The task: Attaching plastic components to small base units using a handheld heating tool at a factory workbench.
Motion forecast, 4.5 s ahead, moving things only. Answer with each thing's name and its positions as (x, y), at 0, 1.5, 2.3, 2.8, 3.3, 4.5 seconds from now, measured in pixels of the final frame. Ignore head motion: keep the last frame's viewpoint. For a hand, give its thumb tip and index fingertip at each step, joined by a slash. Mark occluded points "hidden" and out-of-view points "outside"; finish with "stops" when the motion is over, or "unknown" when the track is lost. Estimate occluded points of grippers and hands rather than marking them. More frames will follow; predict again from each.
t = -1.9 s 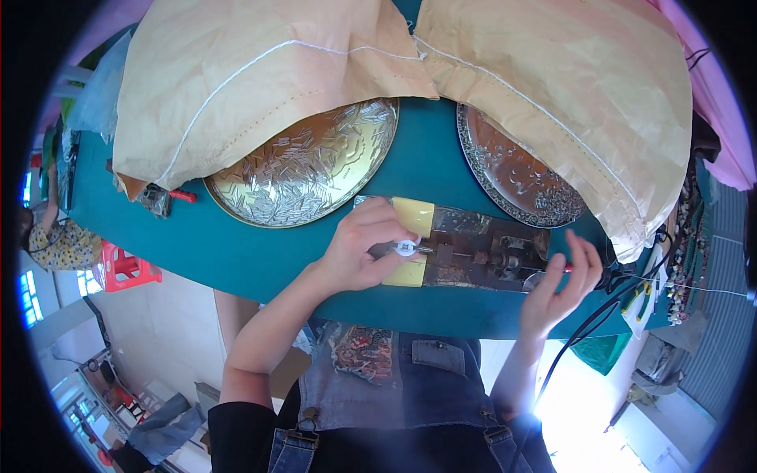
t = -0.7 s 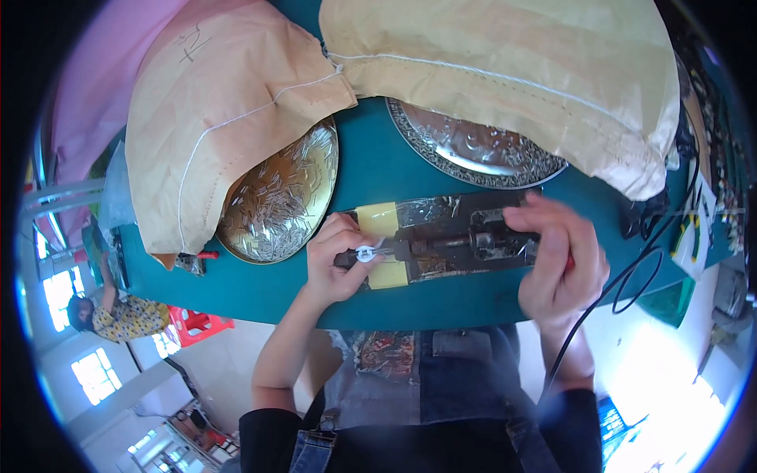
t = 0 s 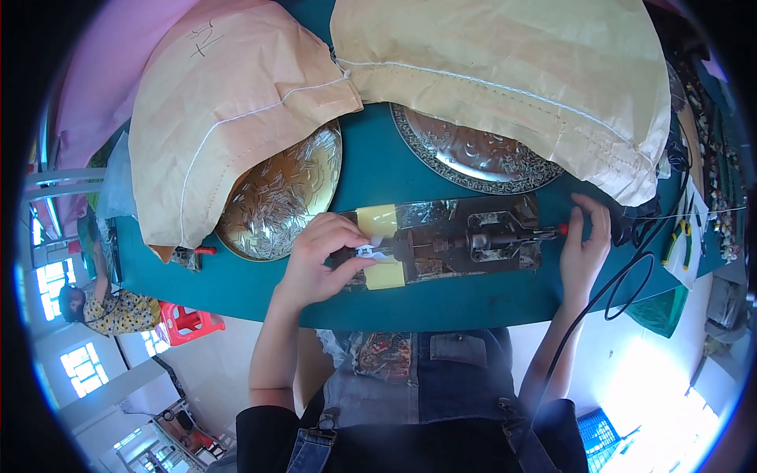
white plastic clip half: hidden hidden (304, 244) (392, 260) hidden (378, 260)
left hand: (372, 262)/(363, 245) (233, 181)/(222, 168) (296, 256)/(291, 243) (379, 277)/(393, 264) (380, 269)/(389, 258) (385, 262)/(370, 232)

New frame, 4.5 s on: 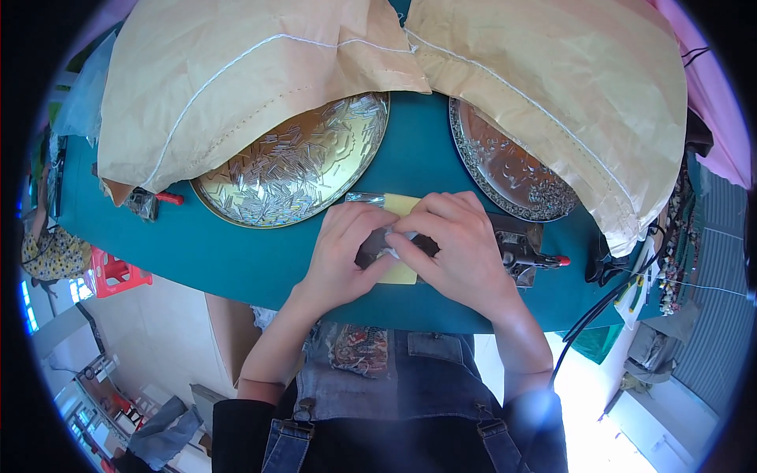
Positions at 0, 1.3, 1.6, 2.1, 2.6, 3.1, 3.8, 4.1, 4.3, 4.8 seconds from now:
white plastic clip half: (389, 253) (400, 251) stops
left hand: (392, 255)/(391, 222) (389, 255)/(392, 232) (400, 257)/(399, 234) (398, 260)/(405, 235) (398, 255)/(404, 237) (396, 251)/(403, 237) (398, 255)/(406, 239) (398, 253)/(404, 240) (397, 254)/(406, 241) (397, 255)/(396, 240)
right hand: (399, 242)/(406, 229) (403, 261)/(400, 242) (409, 261)/(406, 243) (413, 259)/(413, 257) (439, 250)/(441, 237) (354, 173)/(351, 164) (424, 249)/(430, 245) (430, 250)/(433, 244) (488, 201)/(492, 193) (516, 184)/(521, 179)

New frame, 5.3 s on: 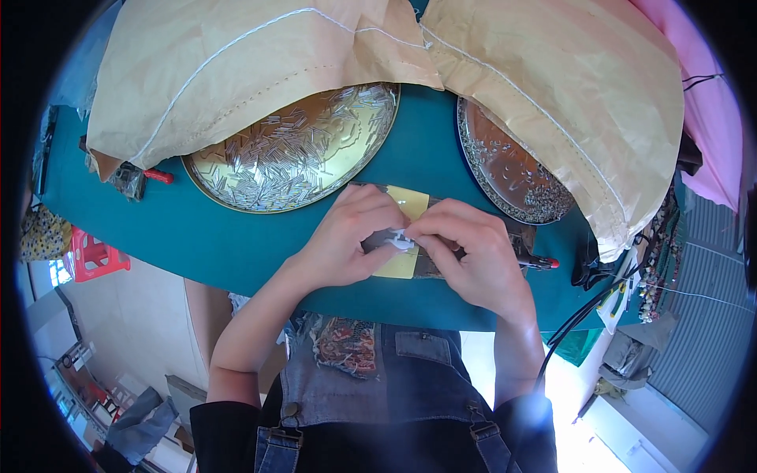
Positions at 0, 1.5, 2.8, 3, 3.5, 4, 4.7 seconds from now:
red-handled press lever: (552, 264) (552, 264) (552, 264) (552, 264) (552, 264) (542, 263) (578, 276)
white plastic clip half: (400, 246) (398, 245) (393, 243) (394, 243) (394, 239) (385, 241) (376, 239)
white plastic clip half: (401, 235) (398, 232) (403, 229) (404, 231) (396, 228) (388, 232) (379, 231)
small metal pin: hidden hidden hidden hidden (412, 235) (403, 240) (396, 238)
left hand: (394, 246)/(402, 232) (394, 248)/(402, 232) (393, 249)/(403, 230) (393, 250)/(405, 231) (399, 244)/(396, 228) (394, 245)/(391, 233) (388, 241)/(381, 230)
right hand: (420, 239)/(415, 231) (409, 247)/(408, 237) (405, 252)/(402, 241) (406, 251)/(404, 242) (489, 247)/(498, 230) (565, 251)/(571, 241) (597, 260)/(586, 249)

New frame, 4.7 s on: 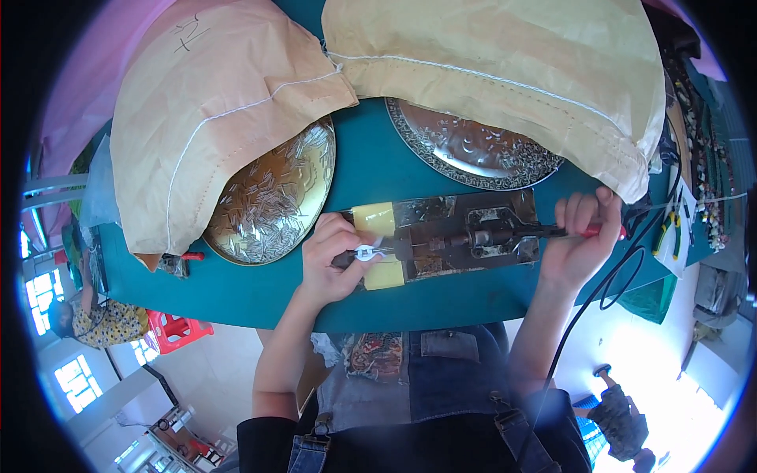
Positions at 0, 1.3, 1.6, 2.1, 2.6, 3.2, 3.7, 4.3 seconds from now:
red-handled press lever: (595, 231) (596, 252) (609, 237) (556, 227) (554, 224) (573, 224) (588, 225) (608, 241)
right hand: (617, 202)/(595, 195) (646, 233)/(582, 252) (648, 218)/(606, 211) (563, 204)/(562, 192) (409, 275)/(399, 254) (589, 219)/(605, 205) (623, 214)/(620, 203) (638, 215)/(614, 224)

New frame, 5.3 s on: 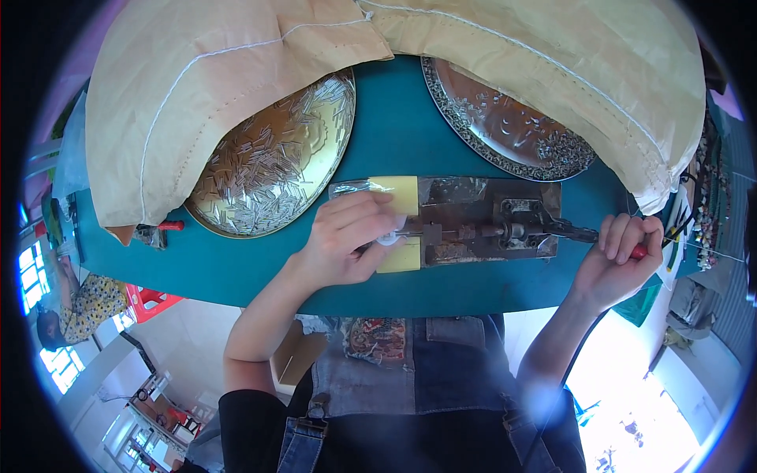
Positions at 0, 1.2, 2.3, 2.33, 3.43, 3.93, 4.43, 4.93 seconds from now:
red-handled press lever: (634, 251) (628, 257) (575, 236) (575, 237) (579, 244) stops
left hand: (398, 238)/(392, 227) (403, 241)/(398, 227) (387, 245)/(382, 225) (388, 246)/(382, 226) (218, 137)/(204, 117) (212, 129)/(200, 115) (216, 152)/(211, 135) (374, 275)/(387, 263)
right hand: (657, 233)/(642, 227) (656, 244)/(637, 229) (588, 216)/(583, 209) (587, 216)/(583, 209) (566, 129)/(572, 118) (551, 91)/(560, 78) (578, 106)/(586, 94) (480, 194)/(486, 180)

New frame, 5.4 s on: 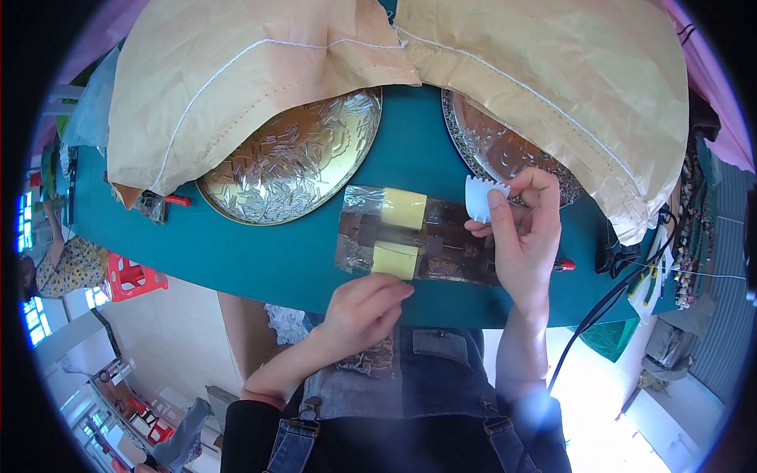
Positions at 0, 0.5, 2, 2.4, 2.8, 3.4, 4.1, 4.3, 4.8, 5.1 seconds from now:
white plastic clip half: (384, 276) (399, 269) (397, 247) (397, 247) (399, 247) (401, 247) stops
white plastic clip half: (483, 199) (469, 212) (398, 233) (396, 230) (395, 228) (394, 233) (403, 231) stops
left hand: (396, 303)/(406, 292) (378, 286)/(398, 266) (386, 250)/(384, 215) (382, 251)/(390, 222) (385, 250)/(396, 218) (394, 250)/(395, 225) (395, 252)/(399, 225) (397, 252)/(401, 226) (399, 250)/(402, 233) (400, 252)/(399, 233)
right hand: (491, 196)/(509, 177) (472, 207)/(473, 187) (406, 260)/(402, 227) (406, 244)/(414, 232) (402, 241)/(409, 232) (402, 251)/(408, 232) (422, 255)/(420, 232) (419, 251)/(417, 235) (399, 201)/(404, 182) (353, 144)/(348, 133)

